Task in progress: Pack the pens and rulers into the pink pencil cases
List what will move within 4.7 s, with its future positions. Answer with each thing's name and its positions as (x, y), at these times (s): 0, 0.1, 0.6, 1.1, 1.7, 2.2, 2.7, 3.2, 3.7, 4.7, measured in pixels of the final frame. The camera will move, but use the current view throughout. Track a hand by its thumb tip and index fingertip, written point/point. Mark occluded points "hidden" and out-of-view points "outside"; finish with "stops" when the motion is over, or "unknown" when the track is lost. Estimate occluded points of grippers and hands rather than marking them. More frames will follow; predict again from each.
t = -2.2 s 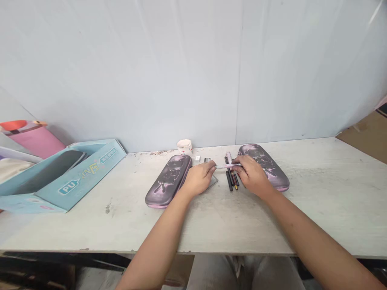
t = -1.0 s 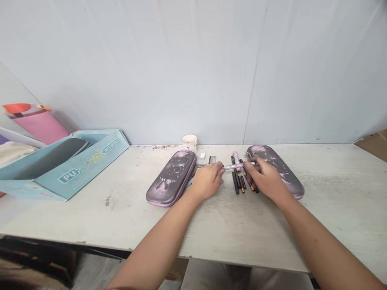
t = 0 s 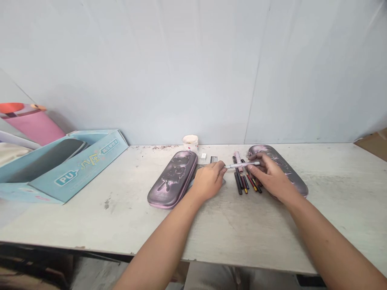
pink and grey pencil case: (173, 179) (173, 179) (173, 179) (173, 179) (173, 179) (173, 179) (173, 179) (173, 179) (168, 184) (244, 239)
pink and grey pencil case: (279, 168) (279, 168) (279, 168) (279, 168) (279, 168) (279, 168) (279, 168) (258, 169) (247, 161) (247, 161)
left hand: (225, 169)/(224, 173) (224, 167)/(224, 175) (224, 169)/(224, 179) (224, 170)/(224, 177) (226, 171)/(227, 170) (224, 170)/(227, 170) (237, 170)/(237, 166) (221, 161)/(218, 155) (174, 171)/(169, 180) (264, 238)/(258, 205)
right hand: (250, 165)/(249, 163) (251, 164)/(251, 168) (255, 163)/(252, 162) (251, 168)/(244, 166) (251, 165)/(248, 169) (250, 167)/(248, 164) (235, 181)/(240, 183) (256, 169)/(259, 164) (179, 198)/(184, 188) (316, 223)/(311, 222)

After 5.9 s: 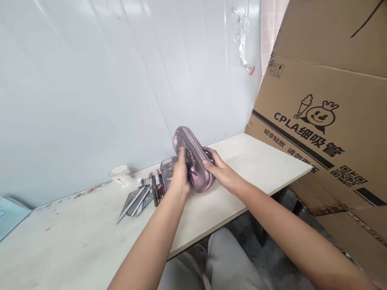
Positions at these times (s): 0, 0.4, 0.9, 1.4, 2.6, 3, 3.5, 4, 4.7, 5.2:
pink and grey pencil case: (193, 159) (231, 154) (236, 165) (231, 144) (211, 146) (198, 152) (205, 169) (245, 156) (229, 154) (219, 155)
slim lilac pen: hidden hidden hidden hidden (206, 187) (206, 187) (206, 187) (206, 187) (206, 187) (216, 174)
pale pink highlighter: hidden hidden (248, 172) (229, 153) hidden hidden hidden hidden hidden hidden
bunch of dark pens and pencils: hidden (235, 160) (249, 173) (230, 153) (206, 175) (206, 175) (206, 175) (206, 175) (206, 175) (206, 172)
left hand: (183, 150)/(191, 152) (222, 145)/(224, 151) (247, 159)/(233, 153) (230, 132)/(224, 128) (196, 140)/(207, 144) (184, 149)/(191, 150) (198, 156)/(195, 154) (237, 149)/(234, 149) (200, 168)/(198, 166) (192, 168)/(194, 165)
right hand: (208, 158)/(202, 148) (244, 148)/(237, 143) (256, 163)/(254, 153) (239, 144)/(231, 128) (229, 140)/(225, 139) (204, 169)/(203, 178) (233, 157)/(236, 169) (255, 145)/(248, 149) (228, 149)/(230, 149) (217, 180)/(221, 184)

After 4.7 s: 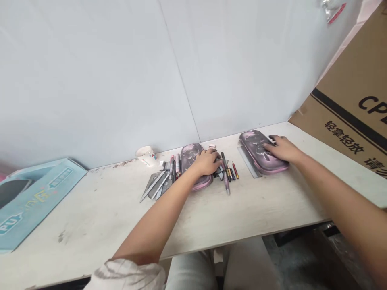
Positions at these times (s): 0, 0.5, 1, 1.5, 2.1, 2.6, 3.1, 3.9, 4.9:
pink and grey pencil case: (263, 151) (251, 152) stops
slim lilac pen: (226, 182) (241, 170) (244, 162) (253, 157) (244, 153) (239, 152) (255, 147) (252, 156) hidden
left hand: (223, 161)/(220, 157) (214, 161)/(216, 156) (231, 165)/(229, 164) (241, 163)/(239, 172) (231, 158)/(229, 166) (226, 158)/(225, 165) (222, 156)/(220, 163) (240, 161)/(237, 171) (241, 147)/(239, 151)
right hand: (263, 144)/(265, 143) (242, 180)/(246, 185) (258, 168)/(258, 173) (269, 156)/(267, 157) (256, 152)/(253, 151) (250, 152)/(250, 152) (260, 149)/(258, 148) (265, 153)/(265, 159) (243, 166)/(243, 165)

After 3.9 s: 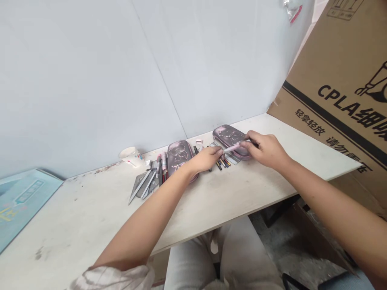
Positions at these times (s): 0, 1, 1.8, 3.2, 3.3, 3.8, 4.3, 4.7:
pink and grey pencil case: (181, 159) (181, 159) (181, 159) (181, 159) (181, 159) (182, 164) (204, 156) (200, 148)
pale pink highlighter: hidden hidden hidden (208, 145) (210, 146) (212, 156) stops
bunch of dark pens and pencils: (223, 161) (222, 160) (211, 156) (220, 164) stops
left hand: (224, 151)/(222, 161) (224, 139)/(224, 144) (202, 154)/(203, 153) (200, 126)/(207, 131) (208, 126)/(209, 130) (186, 167)/(180, 157) (213, 161)/(207, 149) (194, 145)/(195, 147)
right hand: (244, 141)/(246, 147) (228, 156)/(228, 156) (208, 166)/(214, 161) (243, 170)/(247, 173) (240, 165)/(244, 166) (192, 174)/(192, 165) (216, 168)/(217, 159) (211, 167)/(209, 158)

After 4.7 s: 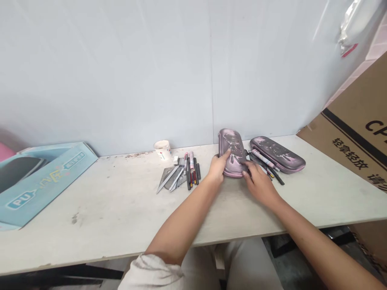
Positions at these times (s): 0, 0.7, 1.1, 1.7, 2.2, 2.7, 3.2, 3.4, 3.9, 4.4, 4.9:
pink and grey pencil case: (233, 152) (202, 149) (206, 151) (208, 154) (214, 154) (198, 141) (195, 146) (197, 152) (206, 153) (215, 164) (231, 166)
left hand: (231, 149)/(227, 150) (198, 166)/(196, 151) (200, 166)/(202, 152) (201, 166)/(203, 152) (202, 165)/(202, 153) (199, 157)/(197, 148) (201, 158)/(198, 154) (202, 158)/(202, 158) (207, 161)/(200, 153) (200, 159)/(203, 158) (220, 177)/(213, 162)
right hand: (245, 173)/(242, 164) (219, 159)/(227, 153) (230, 157)/(230, 156) (236, 158)/(235, 157) (249, 149)/(248, 149) (229, 161)/(228, 164) unknown

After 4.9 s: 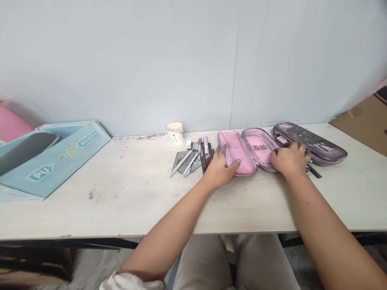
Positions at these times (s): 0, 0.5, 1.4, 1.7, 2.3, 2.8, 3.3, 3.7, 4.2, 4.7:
pale pink highlighter: (206, 146) (206, 146) (199, 141) (204, 147) (201, 150) (198, 150) (195, 149) (194, 149) (194, 149) (198, 150)
black pen: hidden hidden (213, 159) (213, 159) (213, 159) (213, 159) (214, 157) (212, 147) (208, 147) hidden
left hand: (240, 162)/(230, 146) (222, 154)/(222, 148) (201, 145)/(199, 141) (194, 141)/(207, 143) (211, 150)/(212, 155) (194, 143)/(203, 148) (193, 143)/(201, 150) (198, 147)/(202, 150) (196, 151)/(199, 145) (209, 155)/(208, 156)
right hand: (275, 152)/(276, 153) (262, 146)/(263, 146) (204, 132)/(205, 133) (205, 140)/(207, 144) (208, 149)/(208, 145) (219, 145)/(219, 141) (216, 161)/(219, 159) (219, 152)/(221, 149) (222, 151)/(217, 148) (217, 155)/(222, 152)

